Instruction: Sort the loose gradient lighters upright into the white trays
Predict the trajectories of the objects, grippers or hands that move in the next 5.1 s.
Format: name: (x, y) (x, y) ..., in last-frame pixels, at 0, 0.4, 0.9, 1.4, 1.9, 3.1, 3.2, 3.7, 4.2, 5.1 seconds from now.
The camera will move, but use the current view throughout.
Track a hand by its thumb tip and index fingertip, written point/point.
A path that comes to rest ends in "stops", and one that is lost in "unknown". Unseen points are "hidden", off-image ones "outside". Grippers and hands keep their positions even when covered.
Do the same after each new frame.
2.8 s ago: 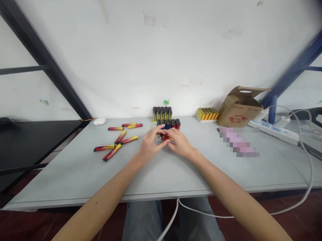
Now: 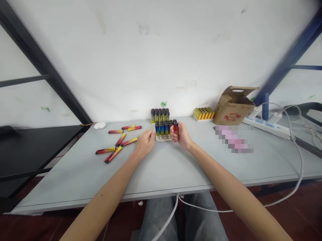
red-yellow gradient lighter: (176, 130) (171, 130) (159, 135) (156, 130) stops
red-yellow gradient lighter: (129, 142) (129, 142) (129, 142) (129, 142) (129, 142) (129, 142) (129, 142) (129, 142) (136, 136) (144, 132)
left hand: (153, 132)/(156, 137) (154, 133)/(156, 137) (163, 137)/(163, 133) (157, 132)/(156, 130) (157, 133)/(155, 130) (151, 130)/(150, 128) (152, 130)/(152, 125) (155, 134)/(155, 125) (150, 132)/(149, 127) (145, 133)/(145, 127)
right hand: (177, 121)/(174, 131) (173, 123)/(170, 128) (165, 133)/(163, 131) (179, 124)/(177, 123) (180, 125)/(180, 121) (176, 125)/(175, 121) stops

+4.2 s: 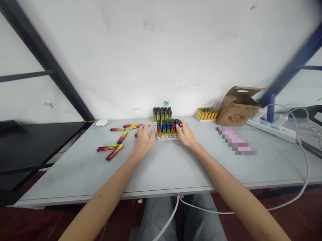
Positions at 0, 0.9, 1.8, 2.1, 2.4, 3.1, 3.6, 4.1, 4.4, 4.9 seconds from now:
red-yellow gradient lighter: (137, 135) (145, 130) (150, 130) (151, 132) (154, 134) (154, 135) (155, 135) (158, 136) (159, 136) (163, 135)
left hand: (152, 131)/(151, 126) (147, 132)/(146, 125) (151, 123)/(153, 132) (152, 122)/(154, 132) (154, 125)/(158, 135) (156, 130)/(156, 134) (157, 130)/(157, 134) (158, 129)/(160, 133) (164, 130)/(162, 133) (169, 136)/(170, 138)
right hand: (177, 125)/(177, 120) (176, 126)/(177, 120) (184, 130)/(185, 127) (182, 131)/(185, 127) (182, 131)/(185, 128) (182, 131)/(184, 128) (182, 131)/(184, 128) (182, 131)/(184, 127) (184, 124)/(182, 120) (173, 128)/(170, 125)

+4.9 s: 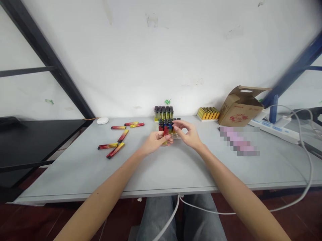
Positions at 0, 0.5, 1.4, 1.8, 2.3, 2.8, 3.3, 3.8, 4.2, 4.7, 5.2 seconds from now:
red-yellow gradient lighter: (123, 137) (123, 137) (123, 137) (130, 131) (143, 133) (143, 126) (158, 125) (152, 126) (153, 129) (153, 131) (155, 132)
left hand: (171, 135)/(172, 137) (172, 136)/(171, 134) (143, 130)/(138, 127) (140, 132)/(139, 128) (145, 133)/(143, 135) (145, 127)/(145, 126) (160, 128)/(154, 120) (151, 119)/(155, 123) (149, 118)/(157, 126) (151, 124)/(154, 130) (154, 125)/(155, 131)
right hand: (176, 127)/(173, 124) (171, 130)/(172, 127) (170, 129)/(170, 126) (170, 129)/(169, 126) (171, 130)/(167, 127) (172, 131)/(169, 124) (171, 131)/(168, 123) (188, 121)/(185, 119) (184, 131)/(184, 128) stops

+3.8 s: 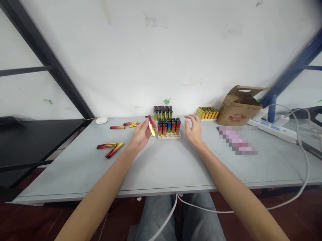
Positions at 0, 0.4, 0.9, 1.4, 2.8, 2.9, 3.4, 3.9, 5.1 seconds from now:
red-yellow gradient lighter: (150, 126) (151, 128) (151, 130) (153, 131) (163, 133) (164, 133) (169, 127) stops
red-yellow gradient lighter: (135, 125) (135, 125) (135, 125) (135, 125) (135, 125) (135, 125) (135, 125) (138, 124) (144, 129)
left hand: (149, 118)/(153, 123) (147, 118)/(156, 126) (150, 124)/(152, 129) (152, 125)/(154, 131) (166, 132)/(170, 130) (167, 132)/(171, 131) (168, 132)/(171, 133) (140, 124)/(142, 123) (145, 131)/(144, 126)
right hand: (186, 121)/(184, 118) (183, 130)/(183, 127) (182, 130)/(184, 127) (182, 130)/(184, 127) (179, 124)/(175, 121) (174, 128)/(170, 123) (173, 125)/(174, 121) (176, 125)/(176, 122) (176, 126)/(175, 121)

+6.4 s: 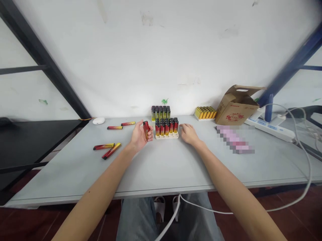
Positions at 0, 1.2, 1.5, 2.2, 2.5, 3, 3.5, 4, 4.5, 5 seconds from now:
red-yellow gradient lighter: (147, 130) (155, 135) (156, 136) (161, 134) (162, 136) (169, 125) (171, 128) stops
red-yellow gradient lighter: (128, 124) (128, 124) (128, 124) (128, 124) (128, 124) (128, 124) (128, 124) (128, 123) (138, 128) (143, 128)
left hand: (144, 121)/(150, 129) (155, 128)/(156, 135) (155, 126)/(158, 134) (164, 131)/(168, 133) (166, 134)/(170, 137) (165, 131)/(167, 138) (145, 126)/(147, 126) (136, 128)/(133, 123) (140, 131)/(141, 126) (143, 130)/(143, 129)
right hand: (182, 129)/(179, 126) (180, 131)/(178, 127) (179, 131)/(178, 127) (180, 122)/(177, 119) (168, 131)/(165, 126) (174, 123)/(176, 119) (173, 129)/(172, 125) (175, 127)/(173, 124) (175, 127)/(173, 123) (176, 126)/(176, 119)

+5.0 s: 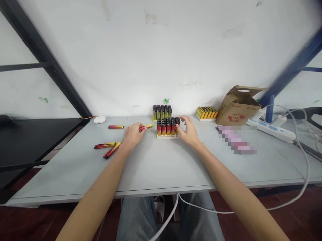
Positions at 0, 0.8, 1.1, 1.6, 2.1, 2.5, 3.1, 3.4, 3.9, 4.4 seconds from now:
red-yellow gradient lighter: (145, 127) (143, 124) (146, 127) (160, 132) (178, 123) (187, 125) (186, 126) (183, 127) stops
left hand: (145, 129)/(144, 128) (140, 116)/(148, 122) (144, 118)/(147, 127) (165, 136)/(165, 133) (170, 142)/(173, 140) (172, 142)/(174, 142) (172, 142)/(174, 142) (172, 143)/(174, 143) (171, 142)/(173, 142) (170, 141)/(172, 141)
right hand: (178, 126)/(177, 119) (180, 123)/(182, 114) (180, 123)/(182, 114) (173, 131)/(170, 120) (180, 119)/(174, 121) (187, 115)/(187, 127) (184, 119)/(186, 126) (182, 121)/(183, 127) (181, 120)/(182, 127) (191, 112)/(179, 120)

